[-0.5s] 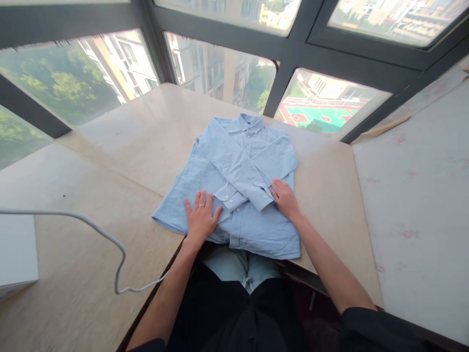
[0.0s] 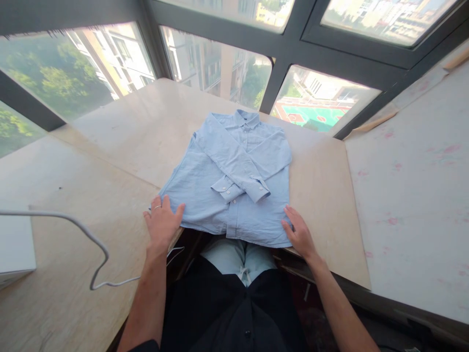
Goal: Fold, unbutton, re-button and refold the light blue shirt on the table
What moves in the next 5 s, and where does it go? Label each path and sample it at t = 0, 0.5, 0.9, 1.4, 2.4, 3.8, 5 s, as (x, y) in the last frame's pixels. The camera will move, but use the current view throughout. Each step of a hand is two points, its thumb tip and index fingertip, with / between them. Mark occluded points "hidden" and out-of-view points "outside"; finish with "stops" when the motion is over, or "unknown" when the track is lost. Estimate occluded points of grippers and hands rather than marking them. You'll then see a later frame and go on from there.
light blue shirt: (234, 174) (235, 177) (238, 178) (239, 179) (238, 180) (236, 183) (233, 180)
left hand: (182, 204)/(167, 196) (156, 201)/(152, 195) (159, 202)/(151, 197) (169, 202)/(167, 202) (159, 204)/(162, 204) (188, 154)/(189, 155) (265, 195)/(261, 175)
right hand: (283, 222)/(281, 209) (285, 236)/(286, 234) (304, 231)/(306, 235) (296, 242)/(299, 221) (307, 236)/(307, 228) (301, 232)/(300, 228) (284, 219)/(289, 201)

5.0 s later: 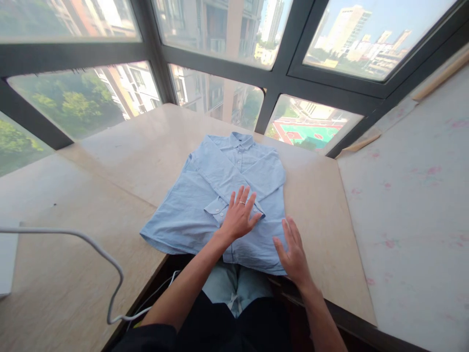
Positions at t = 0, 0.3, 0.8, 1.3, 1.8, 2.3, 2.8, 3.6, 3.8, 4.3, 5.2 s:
left hand: (257, 214)/(254, 193) (259, 214)/(253, 198) (258, 214)/(251, 198) (259, 214)/(251, 198) (258, 213)/(252, 198) (253, 207)/(251, 203) (251, 207)/(251, 202) (264, 226)/(259, 233) (267, 226)/(260, 232) (272, 231)/(267, 240) (250, 238)/(247, 241)
right hand: (277, 239)/(281, 220) (263, 236)/(267, 221) (269, 236)/(279, 225) (260, 195)/(267, 184) (274, 194)/(281, 185) (279, 207)/(275, 204) (285, 228)/(276, 234) (269, 229)/(268, 234) (269, 229)/(268, 235) (279, 233)/(278, 240) (284, 238)/(285, 243)

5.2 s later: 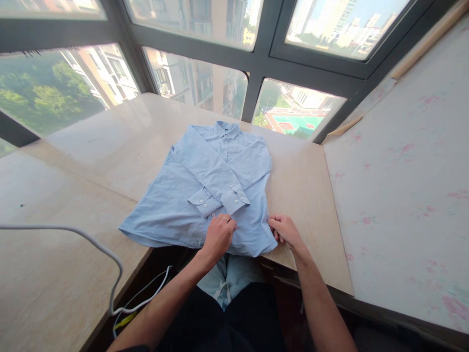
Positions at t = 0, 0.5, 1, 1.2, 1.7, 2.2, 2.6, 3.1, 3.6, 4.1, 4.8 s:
left hand: (236, 226)/(233, 229) (230, 223)/(231, 227) (218, 220)/(221, 224) (220, 222)/(219, 226) (230, 213)/(235, 213) (244, 199)/(243, 200) (244, 197)/(242, 198) (242, 196)/(240, 198) (241, 197)/(240, 199) (246, 212)/(246, 199) (252, 220)/(246, 201)
right hand: (269, 223)/(271, 228) (268, 223)/(269, 227) (269, 224)/(272, 228) (269, 224)/(272, 229) (266, 206)/(271, 215) (256, 186)/(263, 192) (256, 190)/(260, 191) (255, 185)/(256, 191) (257, 189)/(260, 192) (263, 188)/(264, 195) (272, 224)/(273, 227)

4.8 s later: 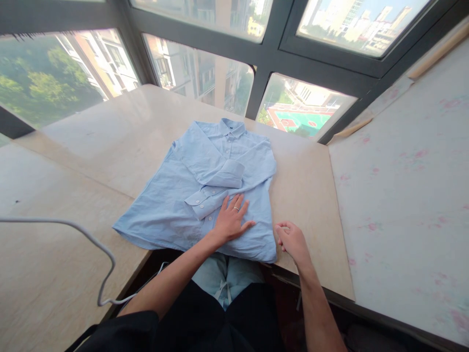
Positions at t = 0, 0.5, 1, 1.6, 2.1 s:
right hand: (275, 227)/(275, 230) (252, 196)/(256, 185) (257, 205)/(264, 192) (264, 252)/(267, 240) (274, 266)/(273, 261)

